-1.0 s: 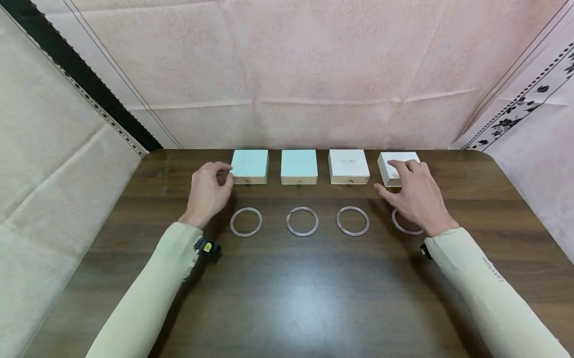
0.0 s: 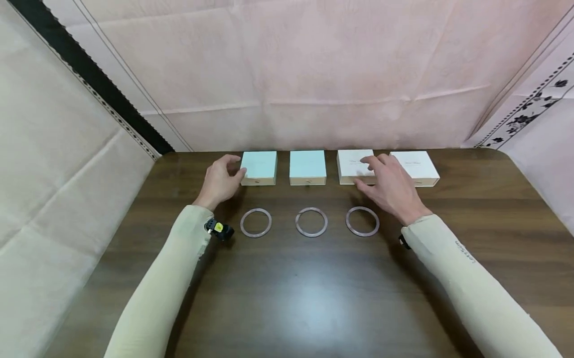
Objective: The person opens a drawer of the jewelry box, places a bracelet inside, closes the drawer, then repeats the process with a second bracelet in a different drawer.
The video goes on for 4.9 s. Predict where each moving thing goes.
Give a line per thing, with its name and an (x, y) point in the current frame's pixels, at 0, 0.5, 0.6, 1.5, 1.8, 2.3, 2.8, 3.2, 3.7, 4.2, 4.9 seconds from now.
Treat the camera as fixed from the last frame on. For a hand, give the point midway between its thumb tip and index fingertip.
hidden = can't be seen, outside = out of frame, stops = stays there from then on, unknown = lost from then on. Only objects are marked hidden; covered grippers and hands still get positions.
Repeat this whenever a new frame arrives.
right hand: (356, 171) (340, 172) (336, 172) (313, 173) (306, 174) (293, 174) (286, 175) (278, 177) (268, 177) (265, 177) (261, 178)

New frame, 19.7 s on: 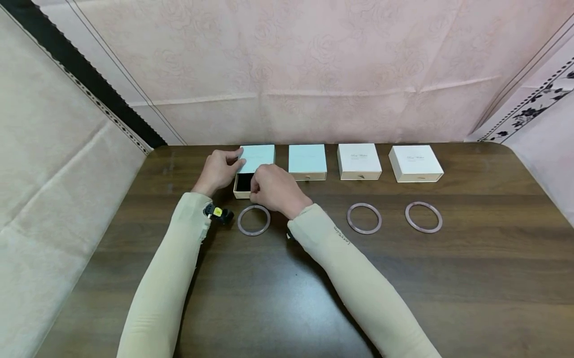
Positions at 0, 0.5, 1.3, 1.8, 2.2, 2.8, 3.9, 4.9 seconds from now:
pale lilac bangle bracelet: (254, 220) (254, 220) (254, 220) (254, 220) (253, 222) (253, 222) (251, 216) (250, 209)
right hand: (254, 199) (246, 210) (250, 223) (248, 229) (249, 233) (254, 237) (252, 231) (251, 222)

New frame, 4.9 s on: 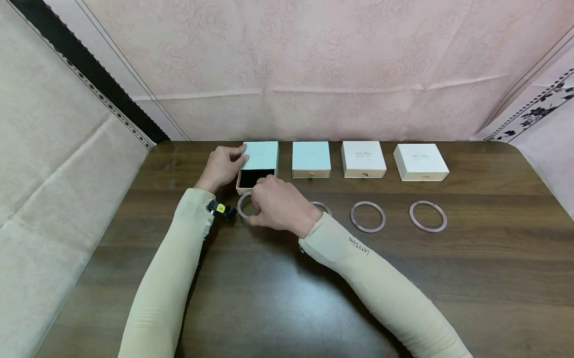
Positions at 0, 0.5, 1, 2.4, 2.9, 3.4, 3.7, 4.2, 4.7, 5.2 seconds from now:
pale lilac bangle bracelet: (254, 206) (254, 204) (254, 199) (254, 190) (255, 187) (256, 186) (255, 185) (255, 184) (255, 182) hidden
right hand: (255, 219) (254, 215) (255, 210) (252, 197) (249, 192) (247, 189) (247, 188) (246, 187) stops

